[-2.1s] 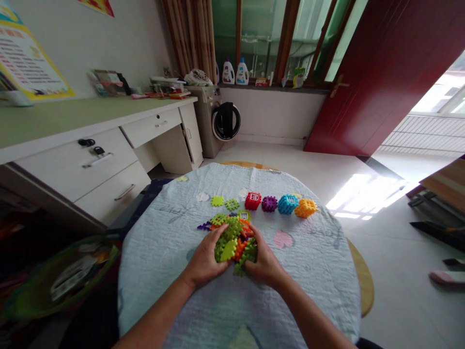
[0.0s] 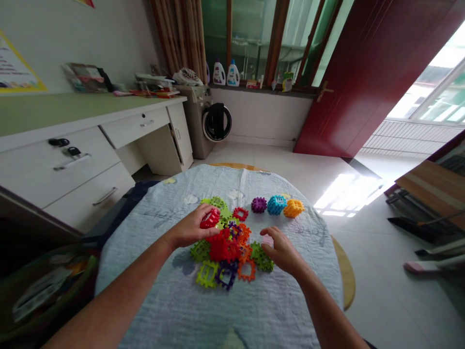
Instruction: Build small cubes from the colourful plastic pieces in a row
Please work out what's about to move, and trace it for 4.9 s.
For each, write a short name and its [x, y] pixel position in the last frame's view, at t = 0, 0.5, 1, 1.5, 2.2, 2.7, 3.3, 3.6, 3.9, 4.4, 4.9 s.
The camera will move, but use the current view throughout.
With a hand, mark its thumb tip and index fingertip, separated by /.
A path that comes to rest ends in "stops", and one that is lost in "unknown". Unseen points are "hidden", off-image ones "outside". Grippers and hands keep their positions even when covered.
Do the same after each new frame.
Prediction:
pile of colourful plastic pieces: [228, 252] [228, 252] [227, 251] [232, 251] [240, 254] [240, 254] [228, 252] [230, 253] [230, 251] [236, 258] [236, 258]
stack of red plastic pieces: [211, 221] [203, 237] [228, 252] hidden hidden hidden hidden hidden hidden hidden hidden
stack of purple plastic pieces: [259, 206] [259, 206] [259, 206] [259, 206] [263, 205] [245, 211] [207, 227] [221, 235] hidden hidden hidden
left hand: [221, 230]/[221, 215] [200, 227]/[197, 209] [222, 273]/[232, 238] [207, 231]/[214, 221] [260, 214]/[264, 200] [253, 221]/[251, 208] [197, 225]/[193, 207] [223, 241]/[223, 225] [236, 230]/[233, 227] [277, 215]/[275, 192] [265, 218]/[267, 202]
right hand: [266, 246]/[260, 237] [261, 251]/[255, 241] [236, 274]/[237, 231] [251, 240]/[249, 228] [272, 241]/[265, 234] [269, 241]/[264, 228] [246, 267]/[240, 236] [256, 262]/[251, 252] [262, 259]/[257, 238] [293, 220]/[296, 212] [285, 213]/[302, 201]

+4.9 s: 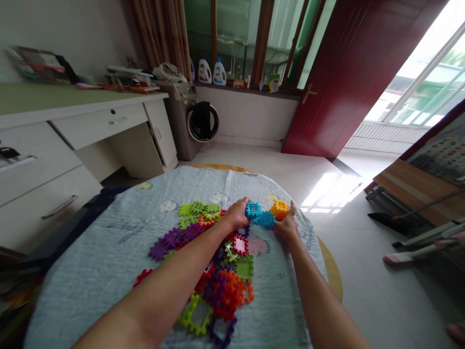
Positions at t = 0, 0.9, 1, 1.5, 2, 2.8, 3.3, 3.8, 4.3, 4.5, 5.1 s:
stack of blue plastic pieces: [255, 211] [193, 245] [196, 249] hidden hidden hidden hidden hidden hidden hidden hidden
stack of yellow plastic pieces: [280, 209] [215, 237] [218, 233] hidden hidden hidden hidden hidden hidden hidden hidden
left hand: [251, 223]/[253, 206] [188, 266]/[183, 241] [193, 260]/[189, 240] [191, 295]/[176, 249] [213, 286]/[201, 235] [174, 224]/[168, 214] [201, 229]/[195, 207] [196, 217]/[200, 206] [214, 203]/[208, 195] [221, 206]/[214, 197] [215, 271]/[222, 236]
right hand: [272, 216]/[289, 202] [209, 248]/[216, 227] [216, 240]/[223, 223] [234, 237]/[247, 216] [216, 245]/[225, 219] [243, 215]/[244, 207] [206, 219]/[217, 206] [218, 227]/[218, 215] [246, 304]/[250, 241] [240, 340]/[238, 253] [233, 255]/[237, 233]

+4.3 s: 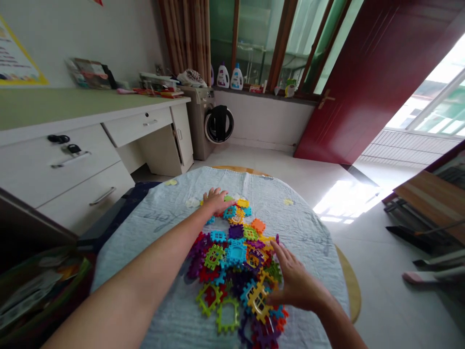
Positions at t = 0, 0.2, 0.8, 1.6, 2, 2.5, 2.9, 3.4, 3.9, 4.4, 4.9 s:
pile of colourful plastic pieces: [235, 266] [234, 266] [234, 272] [229, 260] [229, 255] [230, 251] [228, 252] [226, 260] [231, 265] stops
left hand: [234, 203]/[227, 196] [241, 206]/[233, 198] [242, 264]/[246, 234] [214, 314]/[219, 255] [220, 298]/[225, 243] [235, 274]/[234, 231] [201, 244]/[186, 222] [216, 251]/[214, 221] [241, 231]/[236, 212] [224, 221]/[224, 213] [237, 210]/[229, 203]
right hand: [267, 299]/[269, 242] [262, 331]/[258, 252] [255, 252]/[258, 233] [267, 332]/[259, 264] [253, 282]/[252, 244] [241, 269]/[247, 232] [259, 241]/[263, 224] [243, 257]/[252, 228] [246, 253]/[250, 224] [262, 248]/[256, 229] [258, 241]/[264, 227]

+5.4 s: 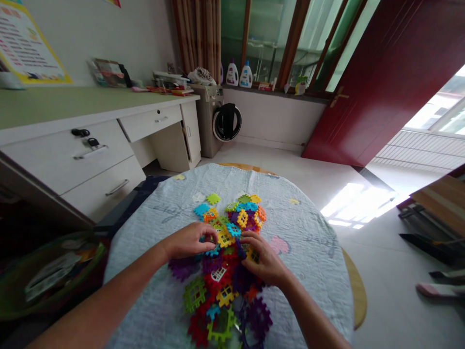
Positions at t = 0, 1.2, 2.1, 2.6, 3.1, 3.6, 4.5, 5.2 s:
pile of colourful plastic pieces: [227, 264] [228, 268] [231, 271] [228, 274] [228, 276] [225, 278] [220, 271] [223, 260]
left hand: [215, 246]/[217, 243] [230, 234]/[234, 235] [237, 229]/[243, 217] [246, 226]/[248, 226] [253, 240]/[249, 237] [216, 215]/[213, 209] outside/[251, 299] [215, 278]/[224, 262]
right hand: [247, 263]/[239, 243] [260, 245]/[257, 236] [260, 243]/[258, 236] [256, 254]/[248, 246] [263, 244]/[261, 231] [255, 257]/[256, 231] [255, 298]/[257, 243] [252, 300]/[246, 271]

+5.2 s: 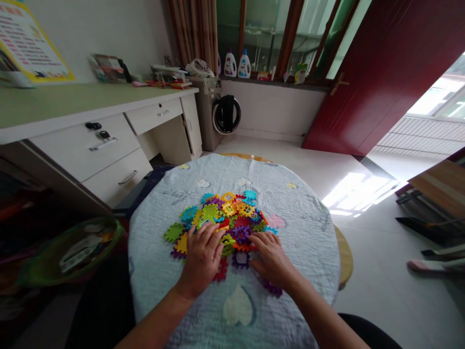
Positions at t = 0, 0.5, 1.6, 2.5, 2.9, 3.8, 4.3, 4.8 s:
pile of colourful plastic pieces: [227, 231] [222, 229] [225, 235] [226, 241] [230, 243] [228, 244] stops
left hand: [220, 244]/[228, 232] [213, 242]/[201, 219] [215, 247]/[213, 223] [226, 212]/[226, 205] [249, 198]/[246, 188] [231, 205]/[232, 203] [237, 197]/[235, 189] [238, 209]/[243, 200]
right hand: [252, 262]/[246, 240] [242, 247]/[245, 246] [257, 219]/[258, 211] [255, 228]/[249, 219] [263, 221]/[257, 216] [262, 221]/[264, 205] [249, 224]/[241, 221] [253, 238]/[245, 223]

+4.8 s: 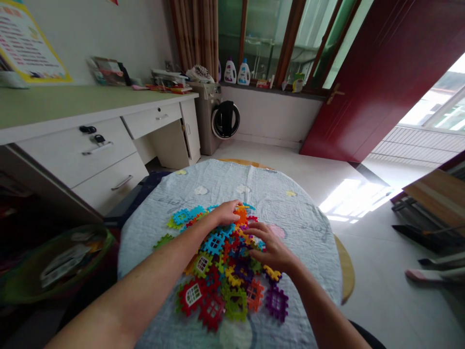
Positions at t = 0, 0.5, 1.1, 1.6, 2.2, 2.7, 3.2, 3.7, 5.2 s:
pile of colourful plastic pieces: [224, 260] [226, 260] [224, 257] [223, 252] [223, 247] [221, 249] [218, 248] [221, 250] [215, 251]
left hand: [236, 219]/[242, 209] [214, 243]/[215, 220] [205, 261]/[197, 230] [235, 326]/[234, 272] [211, 269]/[209, 242] [184, 223]/[180, 215] [181, 223]/[180, 219] stops
right hand: [253, 251]/[244, 234] [274, 251]/[267, 234] [262, 244]/[264, 221] [278, 309]/[269, 253] [262, 246]/[258, 233] [246, 241]/[242, 238] [242, 238]/[237, 235] [247, 234]/[247, 220] [245, 231]/[248, 215]

